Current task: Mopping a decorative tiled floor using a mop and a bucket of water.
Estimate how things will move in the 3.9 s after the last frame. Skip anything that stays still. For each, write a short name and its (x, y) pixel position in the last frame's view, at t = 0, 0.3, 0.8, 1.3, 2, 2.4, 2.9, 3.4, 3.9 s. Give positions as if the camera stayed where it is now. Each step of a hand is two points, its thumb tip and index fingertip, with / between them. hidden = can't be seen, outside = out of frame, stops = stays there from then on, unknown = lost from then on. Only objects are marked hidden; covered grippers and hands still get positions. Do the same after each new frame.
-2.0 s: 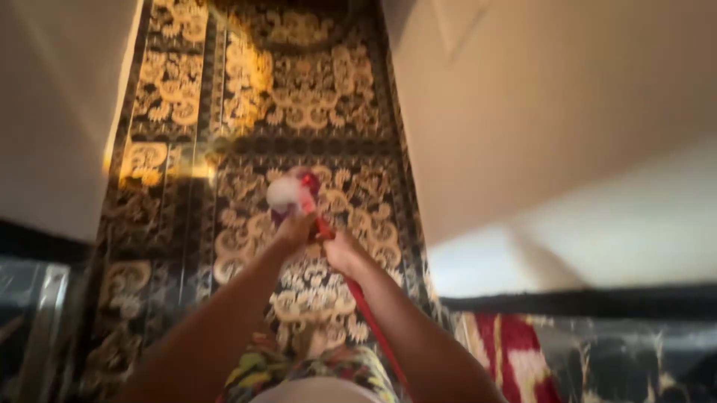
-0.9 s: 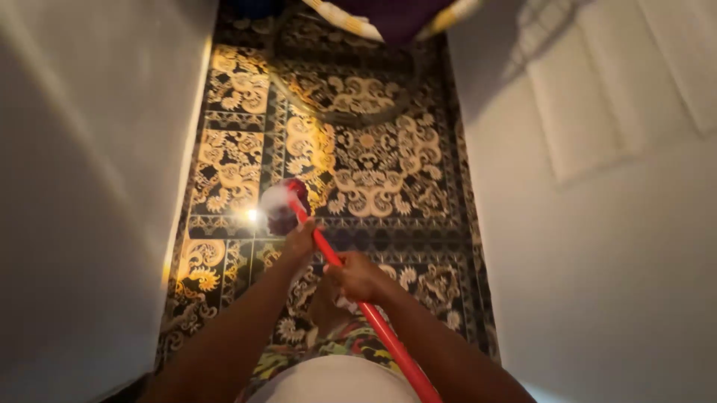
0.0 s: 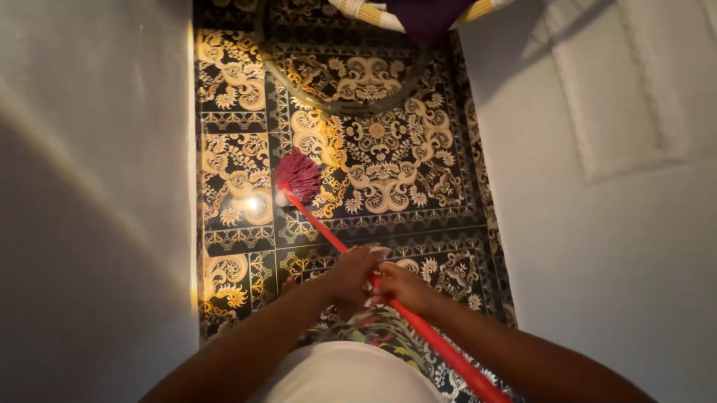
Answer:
red-handled string mop: (339, 246) (327, 236) (336, 210) (314, 136) (336, 106) (246, 47) (253, 25) (235, 30) (293, 96)
left hand: (376, 297)/(386, 251) (370, 267)/(363, 258) (352, 218)/(349, 214) (334, 148)/(320, 155) (339, 114)/(338, 123) (264, 66)/(263, 69) (298, 49)/(287, 77) (274, 51)/(269, 63) (311, 108)/(304, 117)
right hand: (376, 286)/(368, 268) (426, 261)/(380, 251) (518, 305)/(414, 291) (390, 138)/(362, 158) (400, 44)/(396, 42) (236, 53)/(253, 68) outside outside (326, 93)/(338, 103)

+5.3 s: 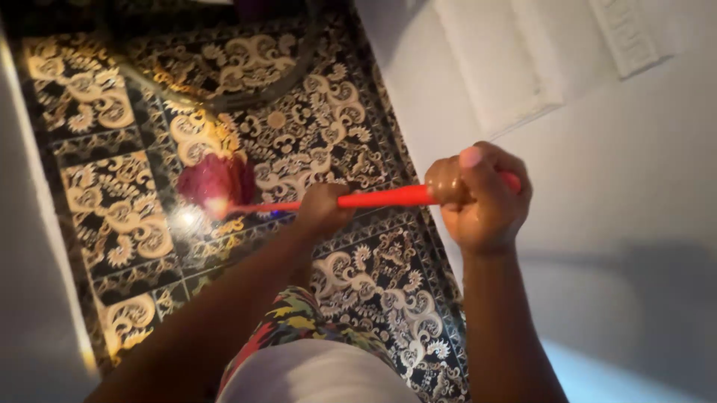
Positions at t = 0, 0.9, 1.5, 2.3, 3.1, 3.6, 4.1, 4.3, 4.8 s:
red-handled string mop: (342, 201) (495, 53) (592, 25) outside outside outside outside (477, 3) outside
left hand: (357, 202)/(348, 204) (481, 88)/(472, 91) (545, 58)/(536, 61) (546, 11)/(519, 27) outside (470, 2)/(464, 11) (484, 37)/(468, 34) (495, 49)/(483, 41) (425, 73)/(413, 71)
right hand: (474, 153)/(470, 184) outside/(602, 18) outside outside outside outside (523, 21)/(514, 20) (529, 54)/(520, 58) outside

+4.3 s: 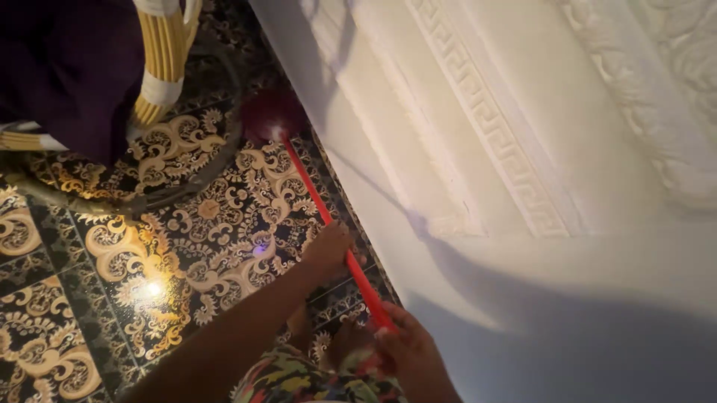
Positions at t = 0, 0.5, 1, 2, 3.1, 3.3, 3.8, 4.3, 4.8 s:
red-handled string mop: (325, 216) (302, 90) (276, 64) (404, 270) outside outside outside outside outside
left hand: (364, 258)/(350, 246) (289, 280)/(276, 273) (305, 264)/(280, 249) (406, 252)/(392, 262) outside outside outside outside outside
right hand: (380, 329)/(382, 305) (326, 132)/(330, 128) (302, 125)/(302, 119) (574, 276)/(552, 288) outside outside outside outside unknown

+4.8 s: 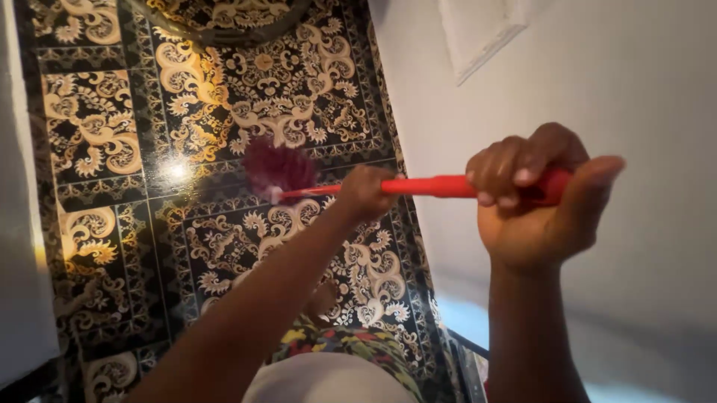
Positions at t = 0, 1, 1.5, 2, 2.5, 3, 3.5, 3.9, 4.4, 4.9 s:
red-handled string mop: (385, 186) (300, 171) (153, 185) outside outside outside outside outside outside outside
left hand: (404, 182)/(397, 186) (331, 158)/(330, 165) (219, 170)/(213, 182) (113, 176)/(115, 182) (56, 252)/(73, 266) (61, 326)/(70, 338) outside outside outside outside
right hand: (602, 160)/(535, 197) (355, 158)/(374, 198) (143, 183)/(163, 216) outside outside outside outside unknown

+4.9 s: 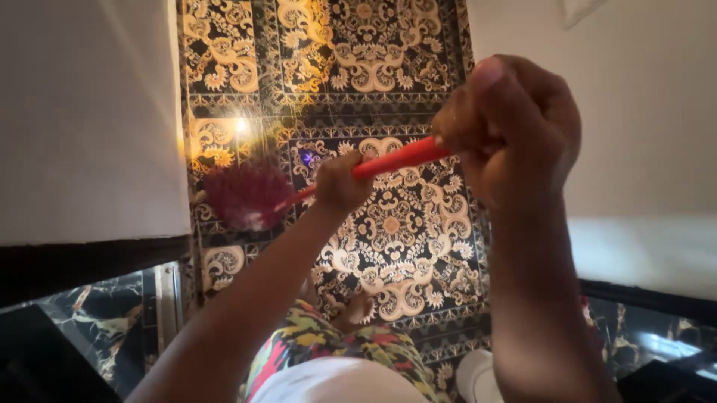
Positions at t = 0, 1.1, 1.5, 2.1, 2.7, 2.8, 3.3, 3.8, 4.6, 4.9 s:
red-handled string mop: (358, 171) (556, 344) (527, 334) outside (531, 367) (563, 377) (691, 371) outside (710, 240) outside
left hand: (371, 157)/(366, 172) (520, 288)/(504, 296) (505, 286)/(490, 292) (499, 334)/(490, 336) (500, 322)/(503, 321) (522, 330)/(522, 329) (624, 315)/(611, 318) (657, 320)/(656, 321) (665, 227)/(656, 227) (676, 222)/(666, 223)
right hand: (496, 79)/(501, 143) outside outside outside outside outside outside outside outside outside

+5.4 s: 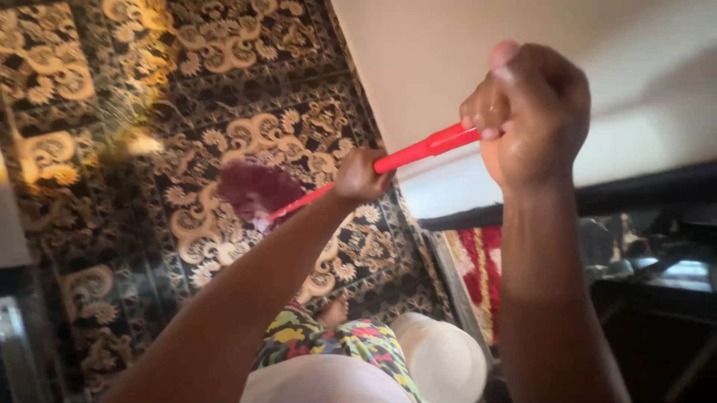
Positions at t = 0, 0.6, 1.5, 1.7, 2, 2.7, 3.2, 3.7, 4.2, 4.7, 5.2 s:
red-handled string mop: (380, 166) (443, 240) (368, 266) (346, 281) (324, 329) (362, 390) (418, 395) outside outside outside outside
left hand: (394, 167)/(385, 177) (446, 224)/(440, 223) (395, 243)/(385, 247) (372, 254)/(369, 254) (350, 297)/(352, 299) (395, 324)/(381, 329) (421, 340)/(416, 340) (255, 384)/(250, 378) outside outside outside
right hand: (508, 56)/(517, 120) (525, 257)/(540, 286) (403, 316)/(420, 351) (395, 329)/(399, 355) (485, 389)/outside outside outside outside outside outside outside

